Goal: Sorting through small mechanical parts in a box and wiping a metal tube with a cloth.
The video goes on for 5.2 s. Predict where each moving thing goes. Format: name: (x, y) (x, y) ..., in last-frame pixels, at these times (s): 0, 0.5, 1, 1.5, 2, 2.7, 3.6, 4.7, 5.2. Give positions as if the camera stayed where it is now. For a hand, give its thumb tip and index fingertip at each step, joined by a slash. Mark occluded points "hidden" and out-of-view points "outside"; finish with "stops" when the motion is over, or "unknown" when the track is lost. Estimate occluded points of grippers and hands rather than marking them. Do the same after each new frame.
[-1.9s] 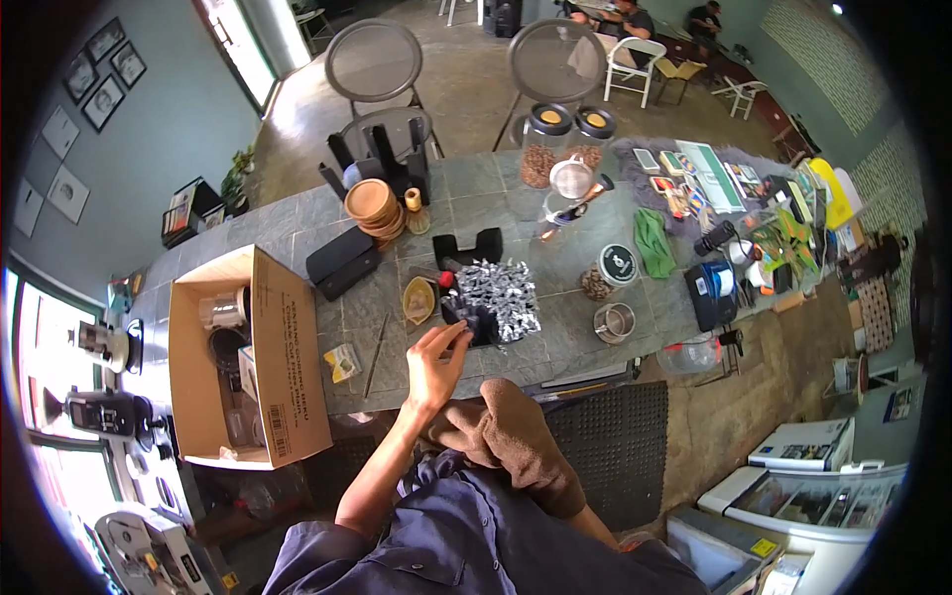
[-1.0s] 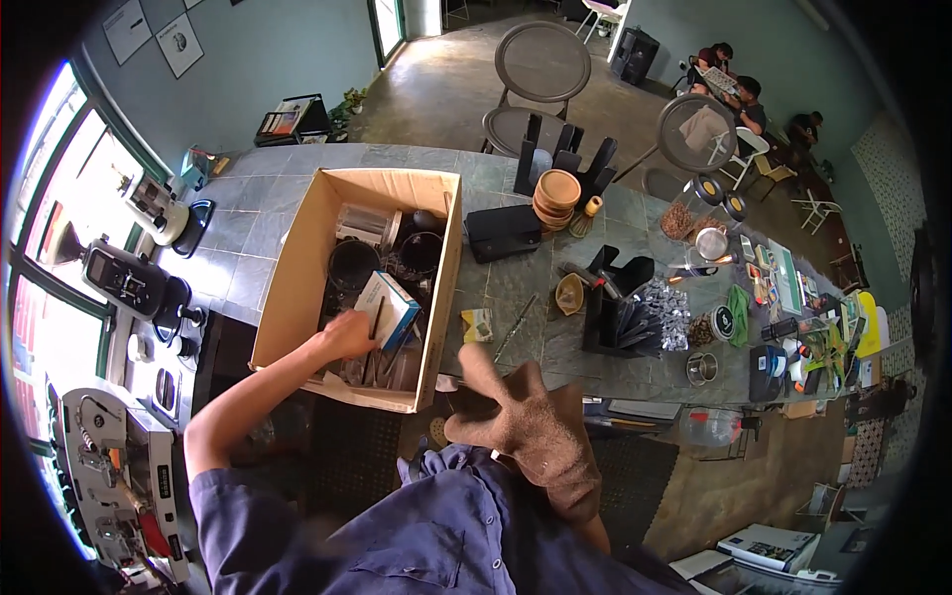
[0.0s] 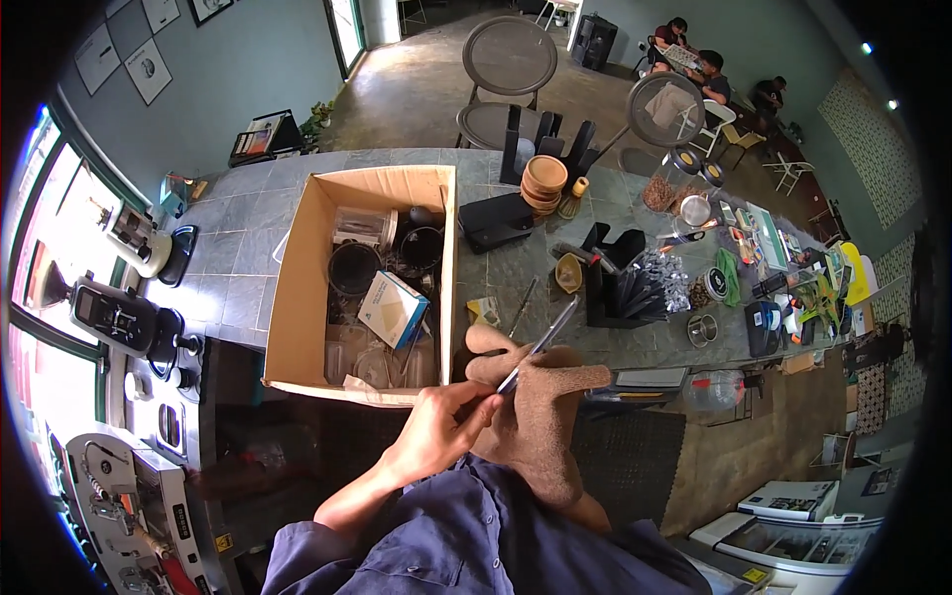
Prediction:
brown cloth: (535, 416) (530, 425) (549, 411) (571, 377) (586, 389) (664, 381) (675, 389) (563, 424) (544, 439)
black straw in clear wrapper: (537, 345) (539, 323) (540, 337) (536, 365) (571, 345) (617, 322) hidden hidden hidden
left hand: (496, 402)/(494, 400) (491, 387)/(493, 377) (499, 400)/(502, 409) (496, 419)/(498, 429) (540, 411)/(537, 411) (621, 306)/(613, 315) (622, 326)/(621, 308) (403, 369)/(390, 361) (392, 370)/(380, 369)
right hand: (484, 385)/(496, 388) (504, 386)/(509, 389) (481, 400)/(502, 382) (512, 378)/(531, 361) (525, 379)/(531, 366) (626, 360)/(646, 352) (639, 380)/(644, 379) (495, 407)/(504, 353) (500, 414)/(502, 410)

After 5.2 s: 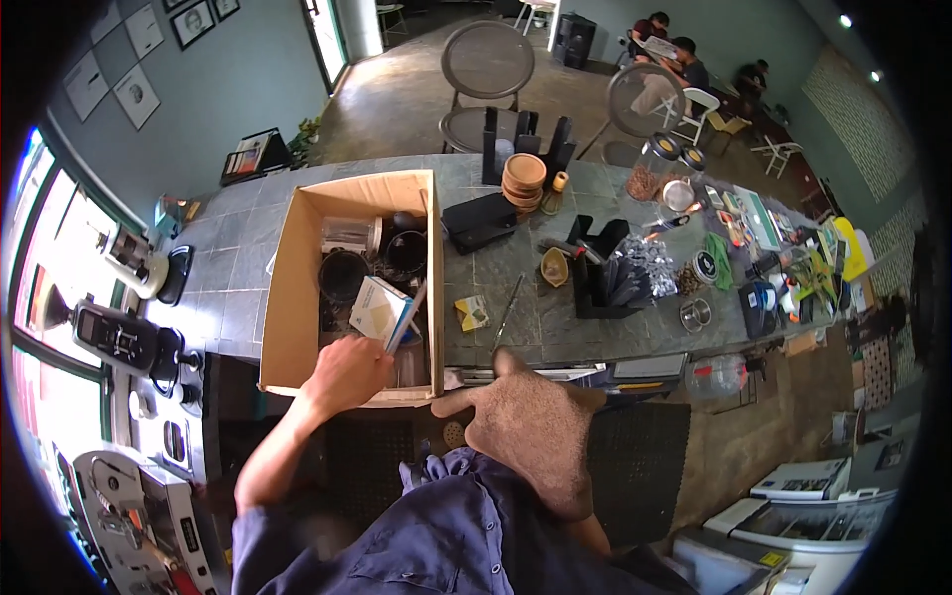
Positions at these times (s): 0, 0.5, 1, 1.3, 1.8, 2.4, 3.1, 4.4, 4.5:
brown cloth: (533, 428) (515, 428) (559, 401) (578, 382) (570, 402) (603, 403) (675, 375) (539, 375) (534, 376)
black straw in clear wrapper: (402, 327) (511, 319) (536, 364) (538, 383) (552, 367) (559, 346) (626, 277) hidden hidden
small white and blue box: (379, 309) (379, 309) (379, 309) (379, 309) (379, 309) (379, 309) (379, 309) (359, 305) (356, 308)
left hand: (383, 370)/(372, 370) (473, 412)/(472, 407) (488, 437)/(485, 432) (481, 449)/(478, 444) (518, 443)/(506, 436) (562, 316)/(559, 318) (624, 289)/(626, 277) (409, 332)/(411, 308) (407, 335)/(407, 312)
right hand: (487, 405)/(489, 402) (482, 394)/(487, 381) (518, 364)/(513, 347) (524, 358)/(521, 345) (543, 350)/(546, 337) (556, 386)/(580, 373) (635, 361)/(651, 350) (486, 414)/(473, 405) (478, 416)/(465, 407)

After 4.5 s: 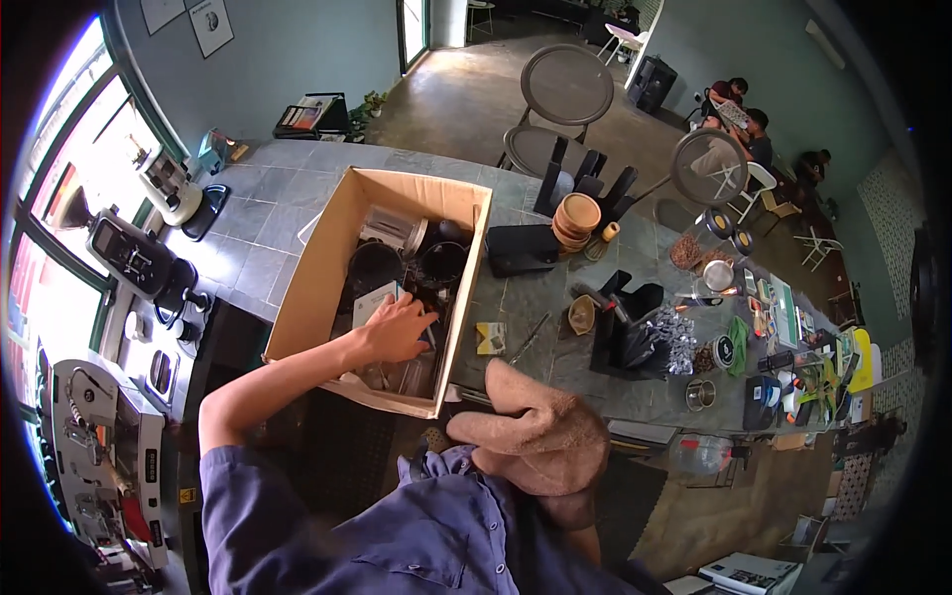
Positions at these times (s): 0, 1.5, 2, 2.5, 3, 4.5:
brown cloth: (540, 431) (514, 467) (507, 472) (509, 453) (535, 444) (519, 458)
black straw in clear wrapper: hidden (366, 317) (354, 303) (504, 403) (530, 393) (554, 376)
small white and blue box: (378, 305) (376, 328) stops
left hand: (420, 343)/(427, 320) (376, 325)/(360, 327) (361, 309)/(352, 307) (482, 423)/(481, 413) (463, 425)/(468, 426) (484, 419)/(493, 418)
right hand: (476, 454)/(466, 444) (455, 469)/(442, 454) (459, 472)/(445, 456) (469, 432)/(467, 405) (518, 418)/(520, 396) (468, 433)/(475, 420)

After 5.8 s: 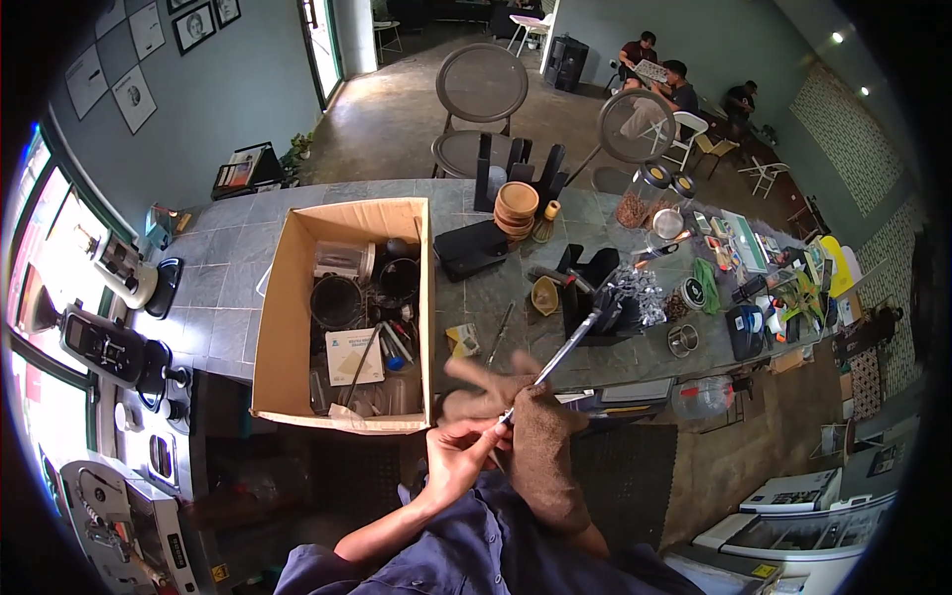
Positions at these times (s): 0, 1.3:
brown cloth: (538, 443) (664, 411)
black straw in clear wrapper: (556, 358) (603, 326)
left hand: (500, 427)/(504, 424) (608, 337)/(604, 328)
right hand: (509, 407)/(524, 400) (630, 403)/(642, 403)

